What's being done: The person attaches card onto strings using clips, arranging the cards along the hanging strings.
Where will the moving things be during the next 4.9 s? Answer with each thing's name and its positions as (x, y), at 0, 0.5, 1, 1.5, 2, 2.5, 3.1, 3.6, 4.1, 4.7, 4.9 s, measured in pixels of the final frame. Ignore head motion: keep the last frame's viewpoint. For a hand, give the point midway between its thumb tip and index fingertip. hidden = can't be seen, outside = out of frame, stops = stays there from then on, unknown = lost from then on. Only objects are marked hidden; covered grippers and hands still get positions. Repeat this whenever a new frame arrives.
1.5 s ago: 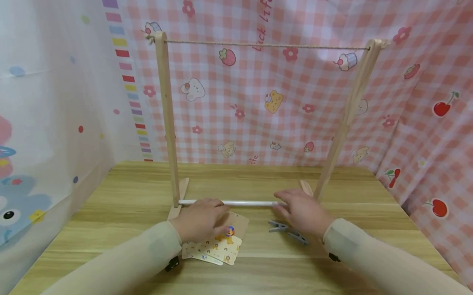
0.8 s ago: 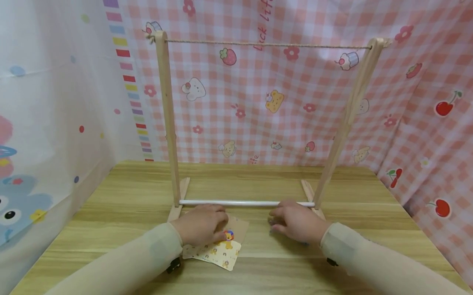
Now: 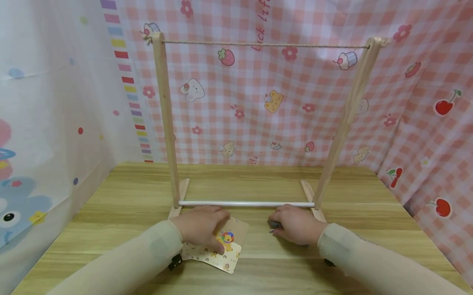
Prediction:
tan and yellow lion card: (228, 244) (228, 244) (228, 243) (228, 241) (226, 239) (226, 237) (229, 227) (230, 216) (227, 203) (224, 186) (223, 181)
gray clothespin: (274, 224) (273, 224) (273, 224) (273, 223) (274, 219) (273, 216) (272, 205) (273, 195) (273, 187) (270, 171) (269, 168)
left hand: (228, 228) (228, 227) (229, 224) (230, 218) (229, 215) (229, 211) (228, 202) (227, 196) (224, 187) (220, 173) (220, 168)
right hand: (269, 226) (267, 225) (267, 225) (266, 223) (268, 218) (269, 214) (271, 204) (273, 195) (276, 187) (273, 174) (273, 170)

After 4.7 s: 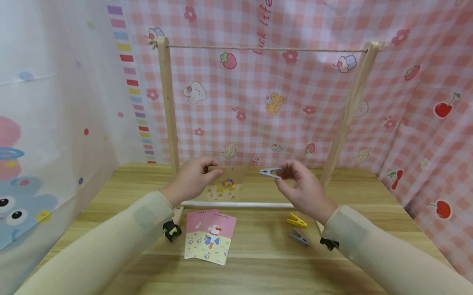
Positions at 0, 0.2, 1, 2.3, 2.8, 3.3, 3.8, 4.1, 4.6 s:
tan and yellow lion card: (225, 186) (224, 181) (222, 163) (220, 133) (220, 119) (218, 108) (218, 96) (218, 90) (219, 86)
gray clothespin: (271, 172) (270, 169) (269, 153) (267, 116) (264, 94) (260, 77) (254, 57) (251, 47) (244, 43)
left hand: (222, 173) (221, 168) (218, 152) (215, 120) (212, 106) (212, 95) (211, 83) (211, 77) (212, 71)
right hand: (274, 175) (273, 171) (273, 157) (273, 119) (268, 98) (266, 81) (259, 62) (256, 54) (246, 49)

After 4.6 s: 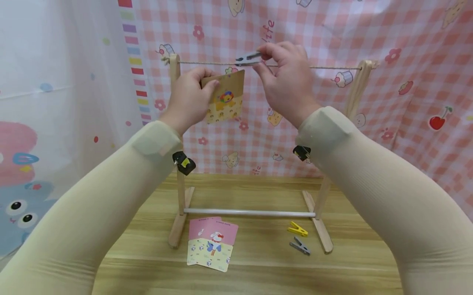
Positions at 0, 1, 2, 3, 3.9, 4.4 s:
gray clothespin: (249, 60) (237, 68) (234, 74) (232, 77) stops
right hand: (250, 65) (239, 70) (233, 74) (230, 74) stops

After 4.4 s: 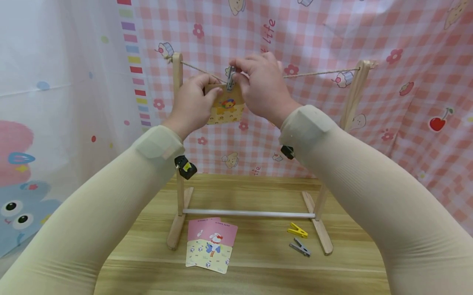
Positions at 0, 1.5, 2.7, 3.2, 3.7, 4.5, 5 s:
gray clothespin: (231, 78) (231, 74) (231, 61) stops
left hand: (221, 91) (221, 88) (214, 82) (213, 100) (215, 127) (218, 165) (220, 192)
right hand: (229, 74) (229, 67) (241, 67) (260, 94) (279, 132) (287, 174) (290, 194)

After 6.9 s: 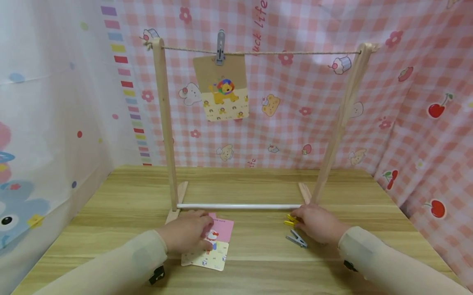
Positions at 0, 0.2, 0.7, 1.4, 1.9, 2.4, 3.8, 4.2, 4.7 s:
pink and yellow cartoon card: (213, 243) (213, 244) (213, 245) (212, 246) (213, 246) (212, 245) (216, 239) (218, 235) (222, 230)
yellow clothespin: (291, 220) (291, 220) (292, 220) (294, 221) (294, 221) (294, 220) (293, 208) (291, 204) (288, 198)
left hand: (214, 233) (215, 231) (217, 230) (217, 234) (217, 228) (215, 222) (218, 211) (219, 207) (221, 203)
right hand: (289, 219) (289, 219) (289, 219) (289, 217) (288, 220) (287, 216) (288, 205) (288, 201) (286, 197)

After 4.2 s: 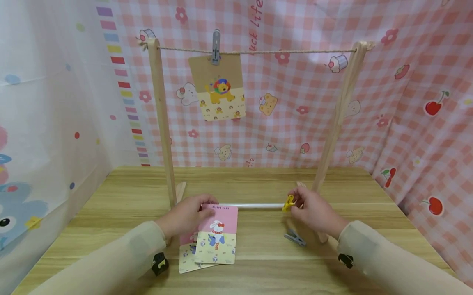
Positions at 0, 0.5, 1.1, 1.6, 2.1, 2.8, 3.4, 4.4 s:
pink and yellow cartoon card: (217, 234) (220, 229) (225, 213) (228, 198) (232, 186) (238, 169) (244, 152) (254, 124)
yellow clothespin: (289, 203) (286, 197) (285, 188) (285, 179) (285, 166) (287, 149) (288, 138) (294, 104)
left hand: (217, 206) (220, 202) (221, 193) (223, 183) (225, 173) (230, 157) (235, 142) (245, 114)
right hand: (286, 200) (284, 196) (284, 188) (286, 179) (285, 168) (287, 150) (290, 139) (296, 107)

